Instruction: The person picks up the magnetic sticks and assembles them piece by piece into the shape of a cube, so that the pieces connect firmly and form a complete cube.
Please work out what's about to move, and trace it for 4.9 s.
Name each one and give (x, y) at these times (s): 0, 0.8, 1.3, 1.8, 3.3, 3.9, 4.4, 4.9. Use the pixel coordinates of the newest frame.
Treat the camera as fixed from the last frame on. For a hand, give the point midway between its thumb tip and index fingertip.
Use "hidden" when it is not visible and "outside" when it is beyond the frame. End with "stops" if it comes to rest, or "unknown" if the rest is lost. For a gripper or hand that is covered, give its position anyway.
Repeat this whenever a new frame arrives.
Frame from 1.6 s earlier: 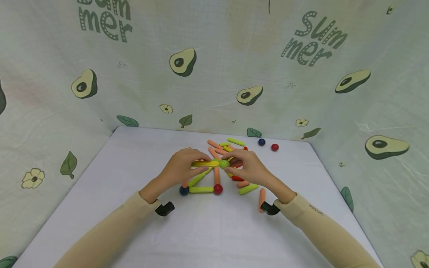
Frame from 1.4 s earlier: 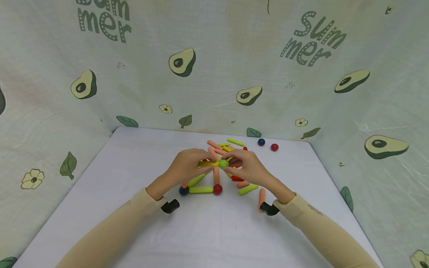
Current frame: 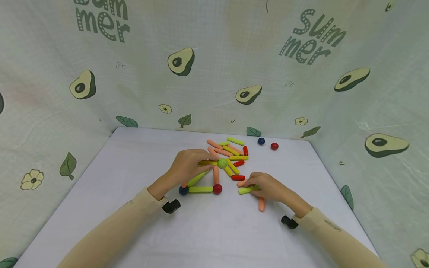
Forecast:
lime green magnetic stick: (247, 190) (228, 177) (224, 176) (220, 177) (218, 173) stops
left hand: (217, 166) (217, 165) (216, 165) (216, 166) (190, 167) stops
right hand: (247, 193) (230, 180) (226, 179) (221, 179) (219, 175) (243, 173) (246, 183) (243, 187)

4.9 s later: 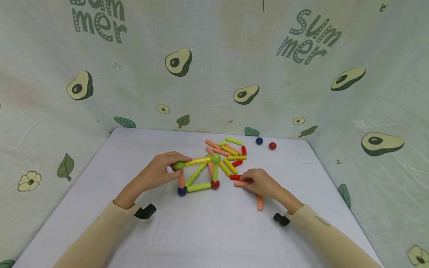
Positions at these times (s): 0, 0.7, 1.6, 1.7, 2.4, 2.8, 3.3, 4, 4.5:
short peach magnetic stick: (240, 183) (204, 177) (191, 173) stops
right hand: (241, 187) (204, 181) (189, 176) (189, 176) (205, 180) (230, 171) (240, 159) (245, 161) (243, 168)

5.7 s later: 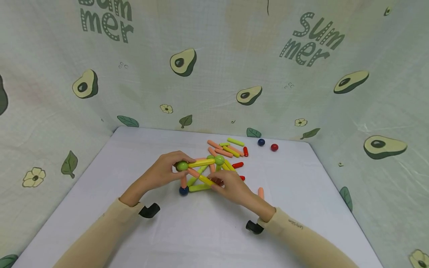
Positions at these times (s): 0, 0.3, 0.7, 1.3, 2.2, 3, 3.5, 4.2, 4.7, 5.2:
lime green magnetic stick: (219, 168) (219, 169) (218, 167) (218, 165) (217, 172) (207, 175) (206, 178) (202, 181) (192, 183) (188, 184)
short peach magnetic stick: (194, 173) (194, 173) (193, 173) (193, 170) (191, 169) (182, 166) (182, 166) (182, 166) hidden hidden
yellow magnetic stick: (206, 181) (207, 181) (206, 179) (205, 176) (205, 177) (195, 177) (196, 179) (193, 179) (185, 180) (184, 182)
right hand: (209, 186) (208, 186) (207, 183) (207, 179) (217, 183) (206, 188) (211, 176) (211, 172) (214, 181) (213, 185)

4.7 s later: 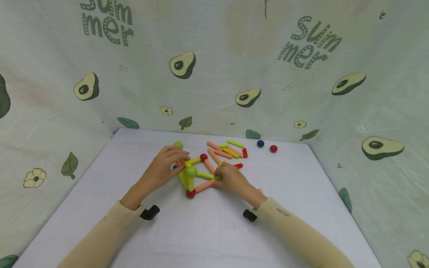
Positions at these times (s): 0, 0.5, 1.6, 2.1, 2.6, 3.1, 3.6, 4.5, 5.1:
long peach magnetic stick: (260, 191) (260, 191) (260, 191) (260, 191) (257, 194) (233, 168) (207, 165) stops
left hand: (186, 165) (185, 173) (184, 176) (184, 175) (185, 175) (187, 175) (187, 176) (191, 172) (191, 172)
right hand: (213, 182) (212, 186) (244, 177) (263, 198) (258, 200) (229, 176) (208, 172) (205, 171) (250, 156)

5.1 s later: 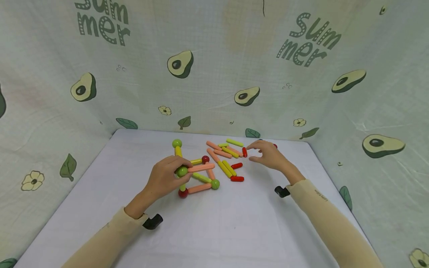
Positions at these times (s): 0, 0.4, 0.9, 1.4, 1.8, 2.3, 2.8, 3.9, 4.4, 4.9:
red magnetic ball: (276, 146) (276, 146) (273, 148) (270, 152) (246, 151) (220, 160) (214, 161) stops
left hand: (190, 172) (190, 173) (189, 172) (189, 172) (188, 171) (187, 168) (187, 167) (208, 164) stops
right hand: (249, 155) (268, 147) (275, 150) (271, 153) (248, 154) (220, 162) (214, 164) (214, 163) (214, 164) (236, 160)

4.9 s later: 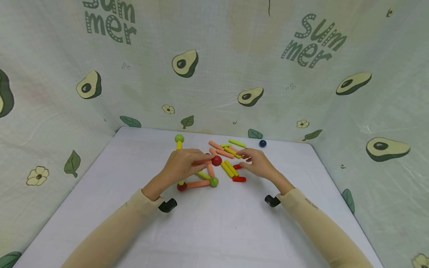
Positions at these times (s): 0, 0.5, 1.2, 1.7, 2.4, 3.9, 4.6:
medium peach magnetic stick: (237, 150) (237, 150) (237, 151) (237, 150) (226, 168) (215, 170) (216, 168)
left hand: (211, 164) (210, 164) (211, 163) (210, 163) (210, 162) (198, 162) (187, 168)
right hand: (239, 160) (245, 153) (238, 151) (241, 153) (225, 170) (214, 175) (219, 169)

